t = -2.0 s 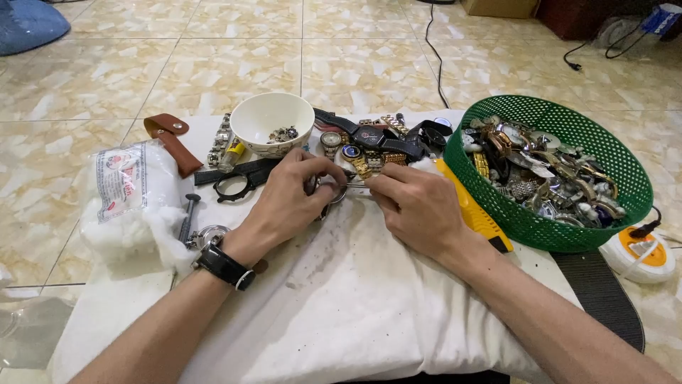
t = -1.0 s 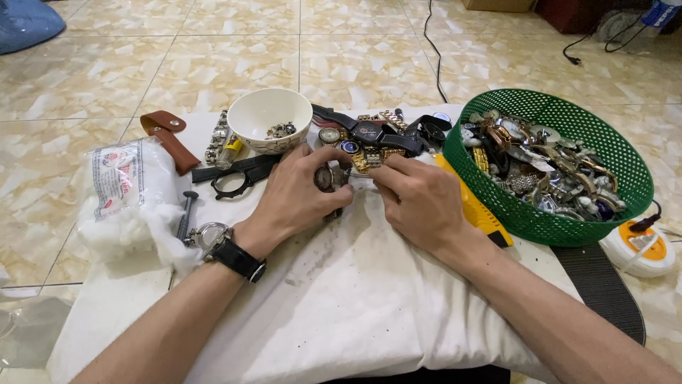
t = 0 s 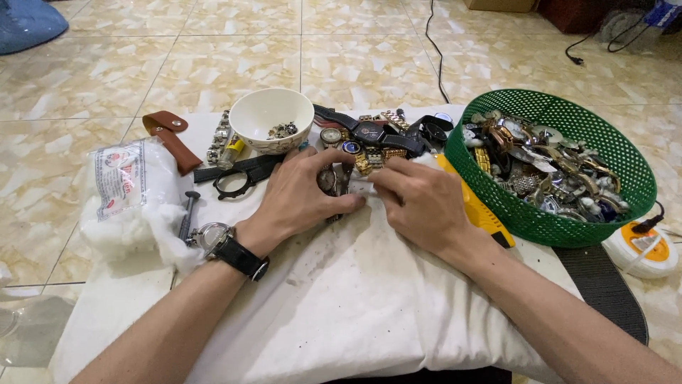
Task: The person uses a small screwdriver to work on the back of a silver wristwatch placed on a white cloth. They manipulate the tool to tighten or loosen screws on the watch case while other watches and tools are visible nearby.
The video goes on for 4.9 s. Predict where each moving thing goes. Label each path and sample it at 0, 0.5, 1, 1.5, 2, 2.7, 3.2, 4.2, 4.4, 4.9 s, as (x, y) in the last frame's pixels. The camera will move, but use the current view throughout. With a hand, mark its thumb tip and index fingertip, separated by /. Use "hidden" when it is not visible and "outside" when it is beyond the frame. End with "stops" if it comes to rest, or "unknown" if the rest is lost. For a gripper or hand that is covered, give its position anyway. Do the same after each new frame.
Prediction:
silver wristwatch: (335, 180) (335, 181) (335, 181) (333, 182) (330, 178) (330, 176) (343, 172) (331, 164) stops
left hand: (358, 200)/(353, 163) (360, 200)/(353, 163) (360, 201)/(353, 162) (364, 199)/(353, 162) (345, 194)/(353, 158) (336, 192)/(334, 155) (343, 197)/(343, 128) (336, 167)/(343, 148) (333, 164)/(335, 148) (330, 165)/(328, 141)
right hand: (378, 182)/(374, 190) (380, 180)/(376, 188) (381, 177)/(376, 186) (383, 176)/(378, 183) (384, 180)/(376, 182) (386, 176)/(379, 181) (379, 178)/(373, 182) (380, 177)/(372, 181) (380, 178)/(373, 181) (380, 178)/(374, 175)

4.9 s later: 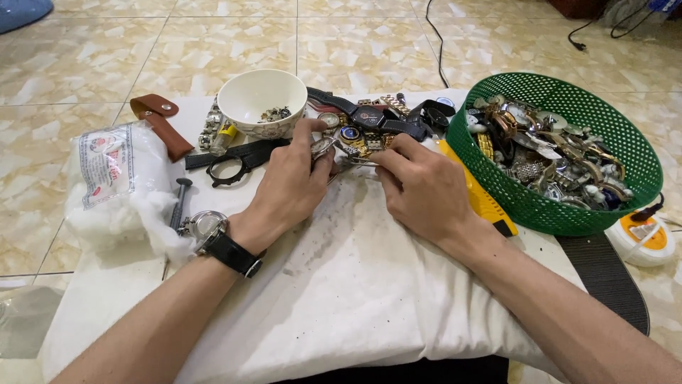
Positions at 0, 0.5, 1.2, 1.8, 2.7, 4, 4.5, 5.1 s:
small metal screwdriver: (365, 161) (364, 161) (360, 165) (359, 165) (356, 173) (363, 164) stops
right hand: (380, 166)/(374, 163) (380, 162)/(373, 165) (374, 169)/(371, 175) (369, 173)/(369, 179) (368, 177)/(366, 185) (375, 168)/(372, 176) (378, 169)/(373, 175) (377, 175)/(372, 180)

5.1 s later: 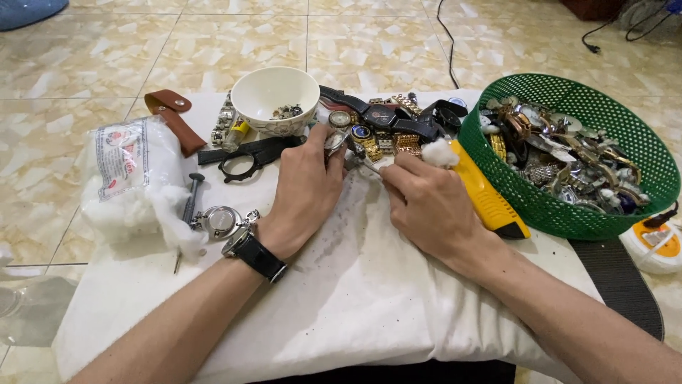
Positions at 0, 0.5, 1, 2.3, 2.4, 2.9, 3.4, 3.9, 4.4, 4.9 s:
right hand: (388, 176)/(383, 181) (385, 176)/(382, 182) (383, 176)/(383, 181) (385, 172)/(385, 178) (379, 179)/(376, 184) (384, 173)/(382, 178) (377, 183)/(376, 187) (383, 175)/(382, 180) (375, 177)/(376, 185) (380, 168)/(375, 175)

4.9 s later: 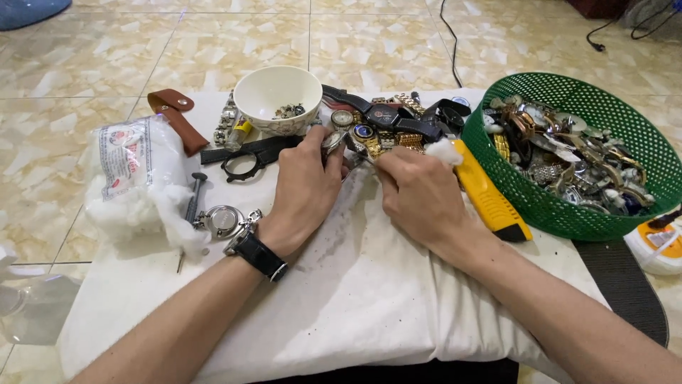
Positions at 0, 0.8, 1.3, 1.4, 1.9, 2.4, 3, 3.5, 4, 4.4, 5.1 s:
small metal screwdriver: (370, 161) (363, 167) (371, 162) (368, 165) (366, 168) (374, 163) (365, 169) (367, 169) (366, 173) (366, 174) (366, 168)
left hand: (338, 145)/(337, 134) (338, 146)/(334, 135) (336, 147)/(336, 134) (338, 147)/(336, 134) (339, 143)/(336, 130) (340, 147)/(338, 133) (340, 144)/(336, 130) (335, 141)/(334, 131) (332, 153)/(333, 144) (332, 161)/(333, 152) (339, 154)/(326, 164)
right hand: (381, 167)/(376, 175) (373, 181)/(372, 183) (381, 170)/(378, 174) (378, 177)/(370, 178) (380, 178)/(374, 181) (384, 170)/(384, 177) (376, 179)/(375, 182) (379, 173)/(377, 182) (377, 175)/(379, 188) (376, 179)/(380, 191) (377, 175)/(376, 182)

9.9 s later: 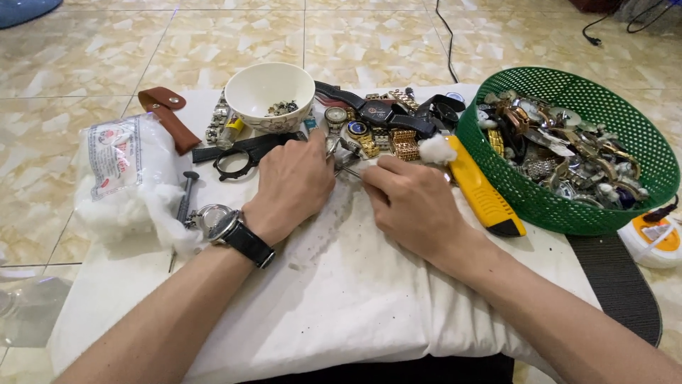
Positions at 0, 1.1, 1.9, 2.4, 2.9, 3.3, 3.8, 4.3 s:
silver wristwatch: (338, 150) (340, 152) (341, 151) (338, 150) (334, 148) (328, 151) (327, 151) (322, 140)
small metal screwdriver: (354, 173) (352, 174) (353, 175) (360, 169) (362, 166) (370, 159) (368, 148) (357, 162)
left hand: (326, 160)/(315, 153) (330, 157)/(317, 153) (329, 161)/(316, 156) (328, 157)/(314, 150) (326, 154)/(315, 154) (337, 159)/(332, 140) (333, 145)/(343, 133) (321, 152)/(343, 118)
right hand: (367, 178)/(368, 187) (371, 183)/(361, 185) (365, 182)/(364, 188) (367, 175)/(366, 181) (373, 174)/(370, 179) (379, 169)/(372, 168) (378, 155)/(371, 155) (366, 169)/(363, 173)

